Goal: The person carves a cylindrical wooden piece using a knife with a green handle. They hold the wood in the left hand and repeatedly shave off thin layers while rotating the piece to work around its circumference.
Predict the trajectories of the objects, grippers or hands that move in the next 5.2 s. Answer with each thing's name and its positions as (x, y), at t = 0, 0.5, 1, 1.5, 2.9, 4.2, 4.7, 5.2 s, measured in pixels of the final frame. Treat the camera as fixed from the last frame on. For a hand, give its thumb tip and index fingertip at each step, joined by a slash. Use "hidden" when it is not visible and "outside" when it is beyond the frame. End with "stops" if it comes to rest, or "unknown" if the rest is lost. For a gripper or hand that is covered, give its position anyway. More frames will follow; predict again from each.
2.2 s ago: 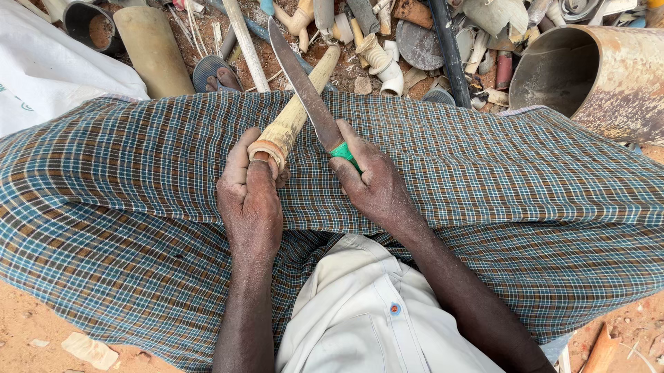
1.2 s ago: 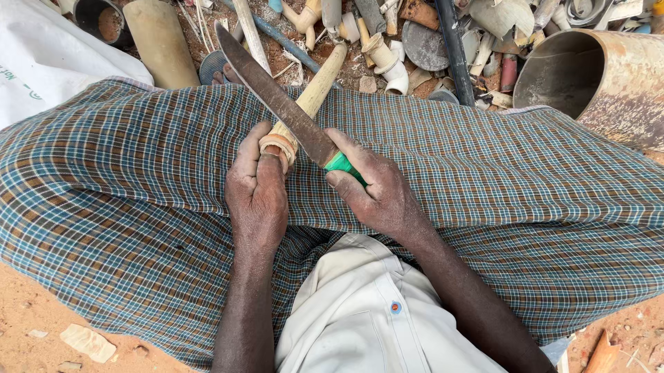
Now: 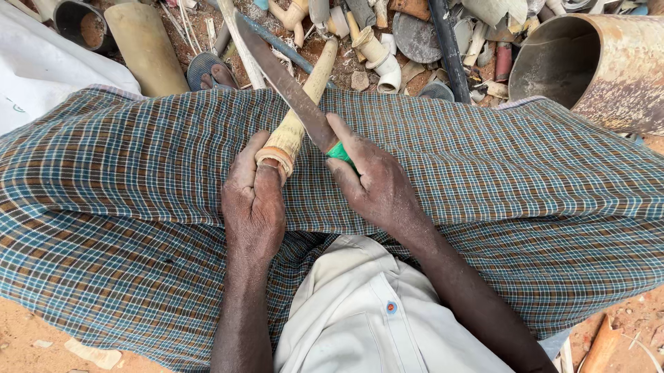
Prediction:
knife with green handle: (297, 99) (309, 88) (307, 95) (286, 103) (286, 104) (275, 111) (280, 107) (294, 98)
left hand: (265, 158)/(264, 131) (268, 166)/(269, 134) (261, 163)/(262, 133) (255, 159)/(254, 129) (248, 156)/(246, 128) stops
right hand: (332, 165)/(337, 115) (334, 151)/(343, 106) (330, 155)/(338, 106) (324, 177)/(333, 125) (311, 183)/(325, 129) (321, 185)/(327, 131) (322, 177)/(329, 123) (323, 165)/(332, 113)

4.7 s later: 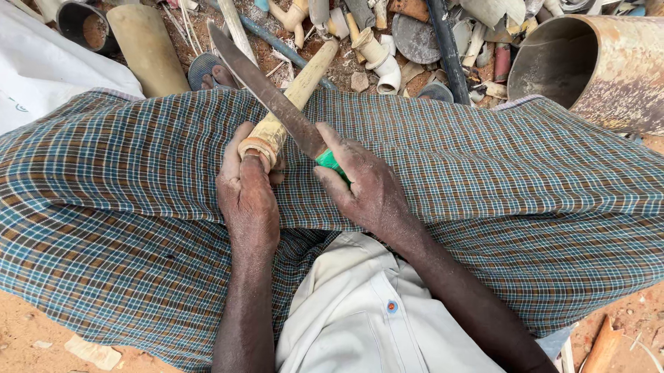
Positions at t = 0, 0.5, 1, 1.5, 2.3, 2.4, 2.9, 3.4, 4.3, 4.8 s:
knife with green handle: (279, 106) (292, 96) (301, 93) (297, 90) (305, 92) (288, 103) (271, 104) (297, 94) (276, 108) (289, 96)
right hand: (320, 174)/(327, 121) (321, 162)/(330, 112) (320, 153)/(333, 104) (321, 156)/(331, 110) (323, 155)/(334, 111) (314, 173)/(324, 117) (316, 176)/(320, 122) (325, 159)/(335, 110) (315, 177)/(319, 122) (318, 156)/(326, 107)

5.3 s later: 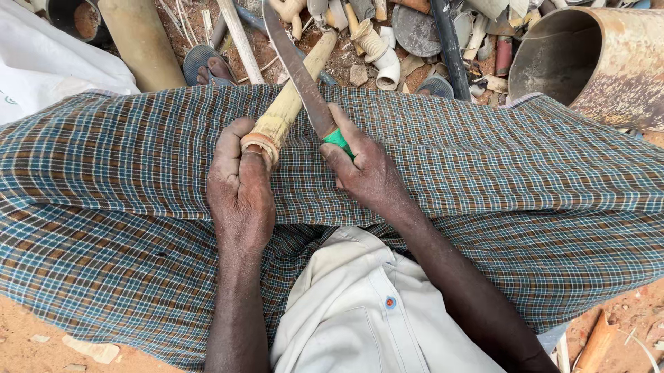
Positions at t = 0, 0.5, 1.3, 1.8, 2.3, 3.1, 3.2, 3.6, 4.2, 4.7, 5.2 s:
knife with green handle: (305, 86) (286, 89) (283, 95) (257, 110) (252, 114) (292, 90) (270, 99) (269, 103) (294, 90) (278, 97) (277, 96)
left hand: (246, 150)/(252, 125) (239, 150)/(241, 123) (248, 150)/(248, 124) (247, 152)/(249, 121) (247, 148)/(251, 116) (262, 155)/(261, 124) (260, 154)/(259, 124) (257, 154)/(258, 124) (247, 151)/(250, 123) stops
right hand: (327, 154)/(338, 111) (315, 156)/(322, 105) (318, 162)/(324, 108) (309, 177)/(309, 119) (312, 184)/(311, 127) (328, 159)/(332, 111) (324, 166)/(324, 114) (317, 178)/(319, 126) (320, 154)/(325, 105) (317, 162)/(320, 109) (316, 165)/(321, 114)

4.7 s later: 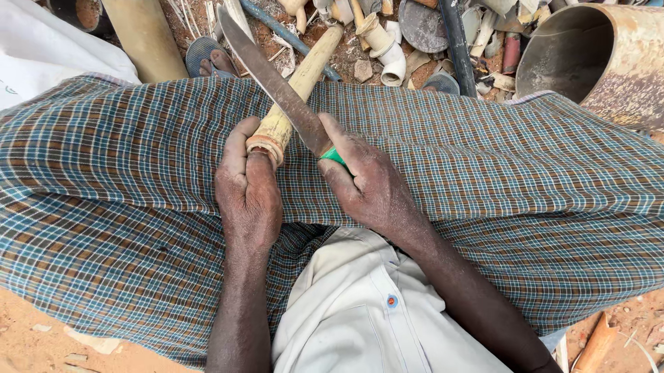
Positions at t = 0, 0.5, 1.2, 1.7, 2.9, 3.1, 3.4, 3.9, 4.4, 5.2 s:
knife with green handle: (282, 94) (281, 93) (276, 82) (282, 76) (266, 91) (285, 86) (287, 94) (290, 91) (279, 103) (277, 100)
pale cylindrical wooden piece: (295, 94) (293, 96) (290, 93) (289, 91) (294, 92) (301, 97) (307, 100) (309, 98) (310, 98) (305, 96)
left hand: (252, 154)/(256, 124) (252, 150)/(257, 122) (248, 147)/(249, 119) (246, 146)/(244, 119) (253, 148)/(252, 119) (262, 149)/(261, 120) (274, 152)/(270, 118) (277, 158)/(275, 126) (280, 157)/(283, 124) (270, 150)/(274, 117)
right hand: (321, 161)/(325, 107) (320, 164)/(326, 111) (315, 155)/(321, 101) (311, 150)/(320, 96) (311, 162)/(316, 105) (322, 162)/(331, 106) (328, 170)/(335, 113) (332, 168)/(337, 112) (332, 174)/(334, 118) (330, 174)/(333, 116)

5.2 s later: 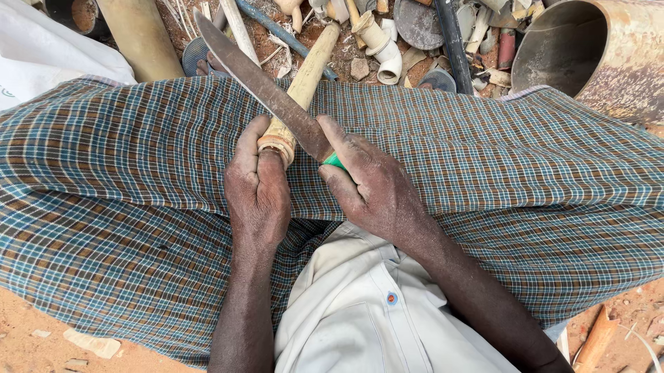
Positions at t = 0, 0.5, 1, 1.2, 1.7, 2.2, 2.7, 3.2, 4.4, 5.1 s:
knife with green handle: (272, 97) (282, 96) (261, 107) (269, 106) (283, 94) (265, 105) (280, 96) (266, 106) (273, 105) (290, 79)
left hand: (266, 148)/(270, 115) (267, 152)/(268, 121) (258, 144)/(262, 115) (260, 144)/(259, 113) (262, 146)/(260, 116) (252, 145)/(251, 115) (254, 146)/(254, 117) (251, 144)/(254, 113) (246, 149)/(248, 121) (246, 148)/(244, 119)
right hand: (327, 170)/(328, 112) (328, 165)/(332, 109) (324, 180)/(323, 122) (324, 177)/(324, 121) (325, 167)/(329, 114) (323, 172)/(323, 117) (329, 166)/(329, 112) (322, 169)/(320, 116) (310, 171)/(316, 116) (313, 141)/(324, 93)

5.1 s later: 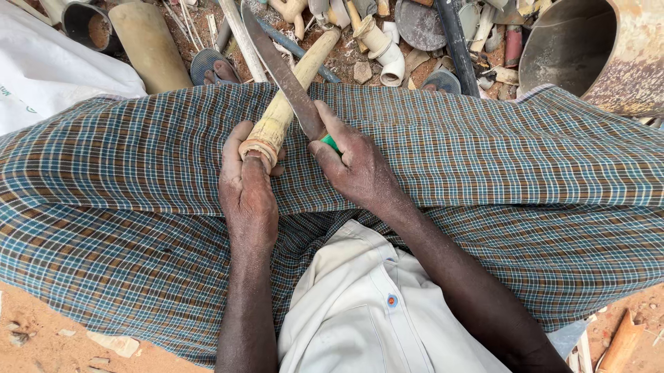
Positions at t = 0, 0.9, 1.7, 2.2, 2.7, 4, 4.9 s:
knife with green handle: (289, 85) (281, 92) (289, 85) (275, 96) (270, 101) (296, 94) (306, 87)
pale cylindrical wooden piece: (286, 98) (286, 96) (286, 96) (287, 91) (290, 91) (305, 99) (291, 93)
left hand: (248, 152)/(247, 125) (250, 145)/(242, 121) (248, 147)/(244, 125) (247, 146)/(245, 125) (250, 143)/(247, 121) (279, 151)/(276, 127) (253, 145)/(250, 122)
right hand: (313, 144)/(322, 98) (311, 156)/(318, 105) (312, 147)/(321, 99) (306, 167)/(313, 113) (305, 178)/(315, 124) (327, 161)/(331, 110) (317, 137)/(329, 93)

